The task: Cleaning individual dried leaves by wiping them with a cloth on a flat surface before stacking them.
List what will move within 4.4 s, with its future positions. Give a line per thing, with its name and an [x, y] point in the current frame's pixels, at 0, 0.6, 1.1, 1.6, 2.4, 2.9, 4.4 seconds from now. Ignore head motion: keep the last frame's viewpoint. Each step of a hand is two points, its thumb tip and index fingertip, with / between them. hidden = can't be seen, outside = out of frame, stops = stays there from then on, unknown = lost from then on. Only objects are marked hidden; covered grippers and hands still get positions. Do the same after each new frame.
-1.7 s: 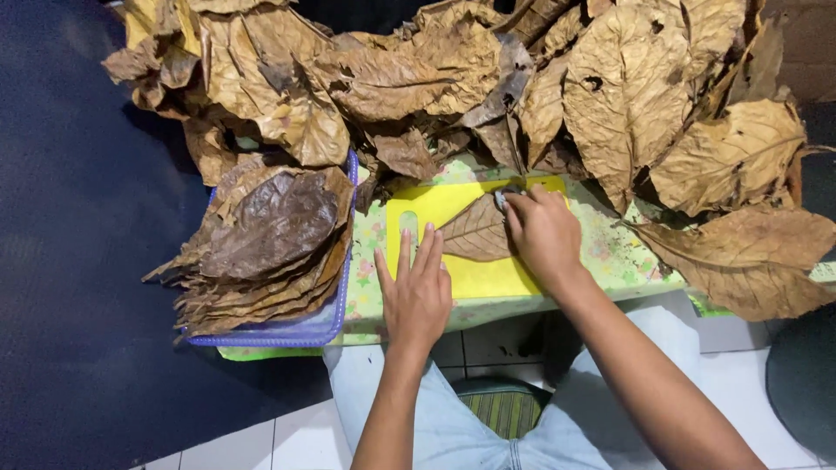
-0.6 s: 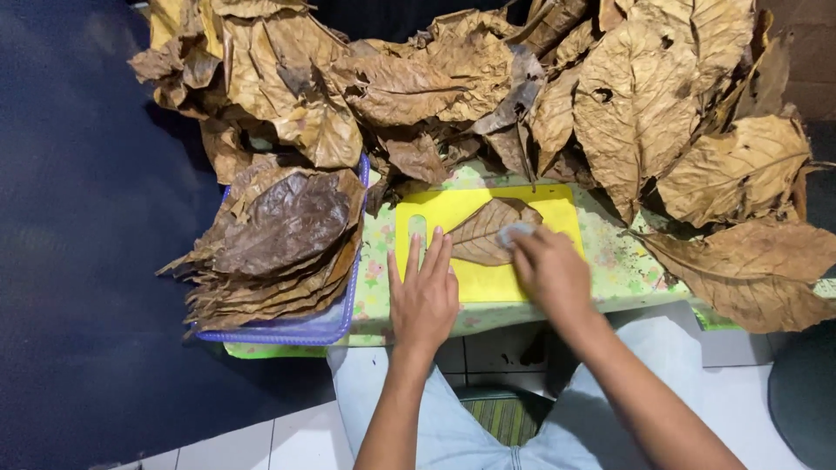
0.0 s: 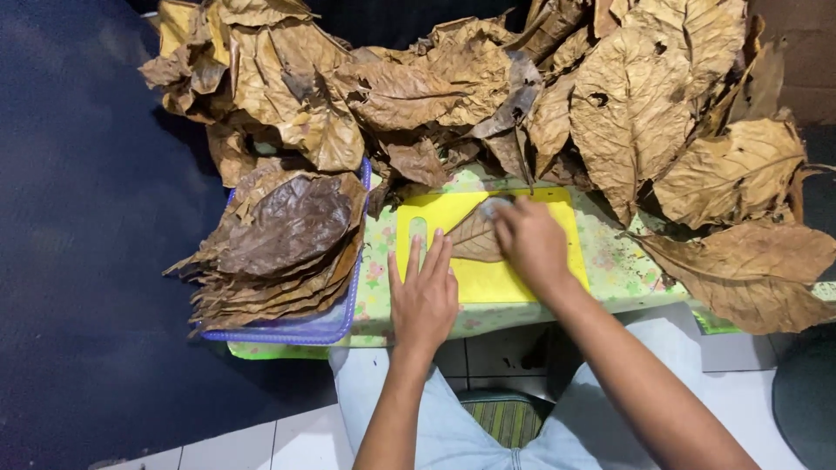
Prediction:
small gray-blue cloth: [495, 209] [502, 225] [460, 248] [484, 241] [571, 215] [586, 243] [526, 216]
small reddish-brown dried leaf: [481, 234] [481, 234] [481, 234] [481, 234] [492, 236] [495, 253] [497, 245]
left hand: [450, 270]/[451, 238] [450, 269]/[451, 239] [450, 270]/[449, 244] [445, 270]/[442, 232] [447, 260]/[447, 258] [447, 250]/[443, 243] [456, 278]/[464, 257]
right hand: [493, 220]/[492, 215] [502, 241]/[499, 232] [457, 267]/[451, 254] [478, 254]/[475, 241] [566, 229]/[571, 212] [507, 273]/[491, 248] [523, 232]/[521, 220]

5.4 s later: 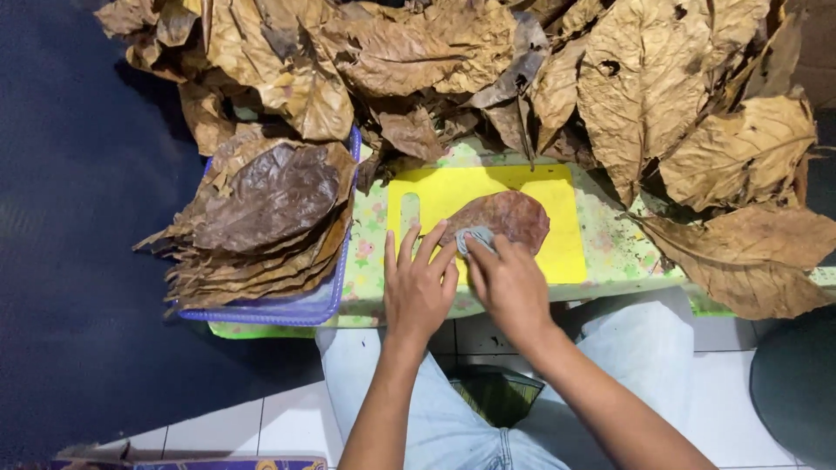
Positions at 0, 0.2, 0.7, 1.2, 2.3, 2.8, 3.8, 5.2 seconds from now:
small gray-blue cloth: [475, 240] [528, 229] [508, 241] [461, 226] [495, 239] [528, 215] [518, 224] [576, 241]
small reddish-brown dried leaf: [499, 225] [499, 225] [499, 225] [499, 225] [499, 225] [499, 225] [499, 225] [311, 188]
left hand: [450, 259]/[456, 245] [449, 260]/[460, 239] [450, 263]/[461, 241] [451, 261]/[457, 250] [452, 262]/[464, 241] [452, 262]/[463, 239] [451, 262]/[463, 242] [317, 251]/[277, 217]
right hand: [469, 262]/[466, 244] [526, 251]/[524, 233] [504, 265]/[500, 248] [459, 243]/[453, 225] [493, 263]/[484, 248] [524, 236]/[518, 220] [517, 249]/[511, 228] [363, 174]/[341, 161]

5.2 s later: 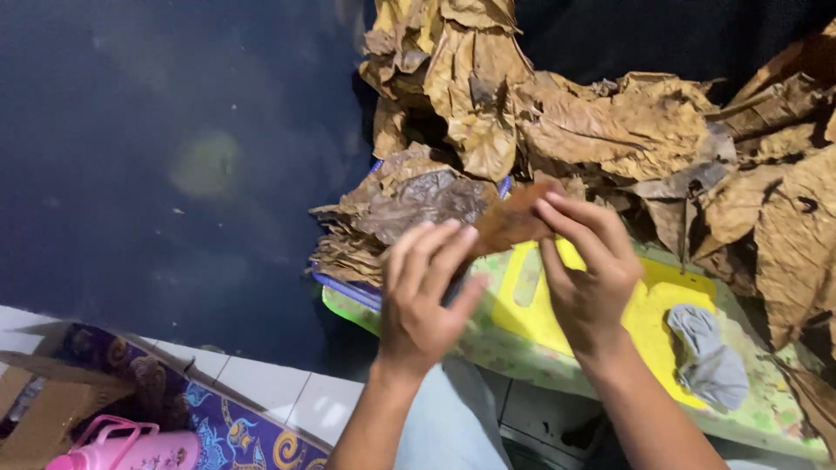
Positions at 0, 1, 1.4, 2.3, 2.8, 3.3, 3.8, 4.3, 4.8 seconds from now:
small reddish-brown dried leaf: [512, 219] [429, 220] [429, 213] stops
large tan dried leaf with holes: [799, 242] [799, 242] [799, 242] [799, 242] [799, 242] [706, 233] [570, 288] [615, 253] [621, 275]
left hand: [485, 271]/[474, 232] [437, 252]/[425, 234] [440, 255]/[429, 222] [733, 297]/[770, 245] [743, 289]/[767, 237] [693, 303]/[735, 252] [548, 328]/[564, 315] [594, 330]/[563, 280] [600, 350]/[614, 313]
right hand: [542, 221]/[538, 205] [442, 248]/[442, 231] [504, 277]/[496, 239] [778, 313]/outside [815, 328]/outside [769, 316]/[799, 266] [597, 343]/[600, 302] [658, 312]/[624, 293] [638, 327]/[633, 309]

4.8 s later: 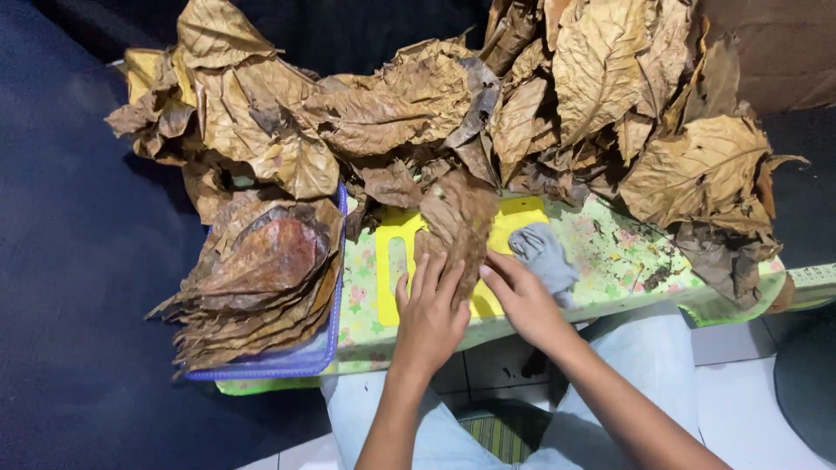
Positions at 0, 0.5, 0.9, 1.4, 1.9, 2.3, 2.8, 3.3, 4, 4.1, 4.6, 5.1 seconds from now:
small gray-blue cloth: [543, 257] [557, 249] [503, 243] [464, 238] [451, 248] [483, 216] [497, 210] [505, 221] [546, 227] [521, 250] [529, 233] [480, 219]
large tan dried leaf with holes: [456, 227] [474, 244] [461, 256] stops
left hand: [466, 299]/[463, 263] [437, 291]/[458, 280] [448, 298]/[463, 296] [458, 291]/[447, 299] [453, 289]/[446, 270] [453, 290]/[446, 264] [453, 290]/[447, 264] [453, 290]/[447, 264] [455, 290]/[447, 264] [454, 290]/[448, 264] [453, 290]/[446, 264] [452, 296]/[427, 259]
right hand: [479, 267]/[477, 250] [563, 274]/[563, 243] [508, 269]/[511, 246] [466, 254]/[456, 245] [454, 267]/[443, 254] [480, 234]/[479, 222] [502, 228]/[501, 221] [506, 239]/[496, 228] [542, 245]/[536, 230] [519, 273]/[511, 257] [530, 251]/[523, 233] [480, 231]/[477, 223]

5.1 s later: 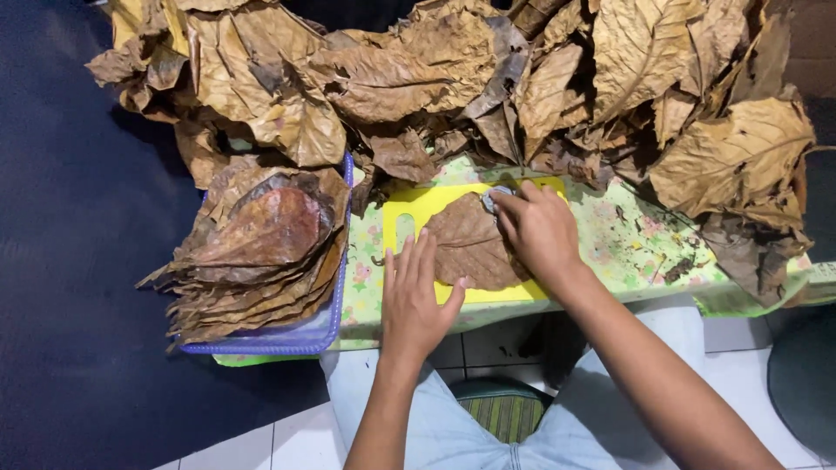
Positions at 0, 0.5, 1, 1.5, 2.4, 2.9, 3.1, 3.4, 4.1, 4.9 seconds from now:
small gray-blue cloth: [498, 198] [455, 255] [447, 253] [538, 236] [515, 221] [547, 214] [530, 229] [588, 210] [590, 216] [600, 199]
large tan dried leaf with holes: [479, 240] [479, 240] [479, 240] [479, 240] [479, 240] [479, 240] [479, 240] [479, 240] [504, 261] [481, 238]
left hand: [465, 279]/[440, 239] [464, 287]/[430, 237] [464, 288]/[430, 236] [467, 285]/[456, 241] [467, 285]/[457, 240] [465, 285]/[456, 242] [467, 286]/[456, 243] [466, 294]/[456, 249] [427, 243]/[436, 237] [452, 274]/[451, 252]
right hand: [497, 211]/[494, 203] [461, 274]/[449, 261] [445, 269]/[436, 259] [537, 251]/[533, 240] [513, 239]/[508, 226] [550, 230]/[546, 217] [524, 247]/[521, 233] [583, 226]/[583, 208] [561, 254]/[553, 233] [611, 220]/[606, 186]

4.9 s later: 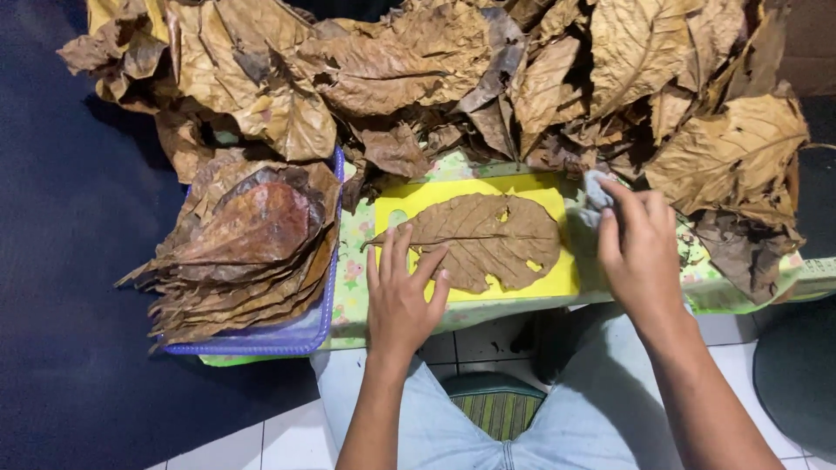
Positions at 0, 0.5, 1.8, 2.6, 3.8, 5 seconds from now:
small gray-blue cloth: [597, 196] [437, 220] [477, 191] [485, 203] [438, 252] [533, 247]
left hand: [445, 273]/[445, 250] [447, 273]/[448, 259] [448, 274]/[444, 240] [448, 274]/[444, 240] [451, 281]/[426, 231] [448, 264]/[429, 232]
right hand: [607, 217]/[602, 183] [438, 239]/[428, 229] [479, 203]/[482, 194] [487, 219]/[477, 206] [439, 268]/[431, 255] [535, 254]/[529, 237]

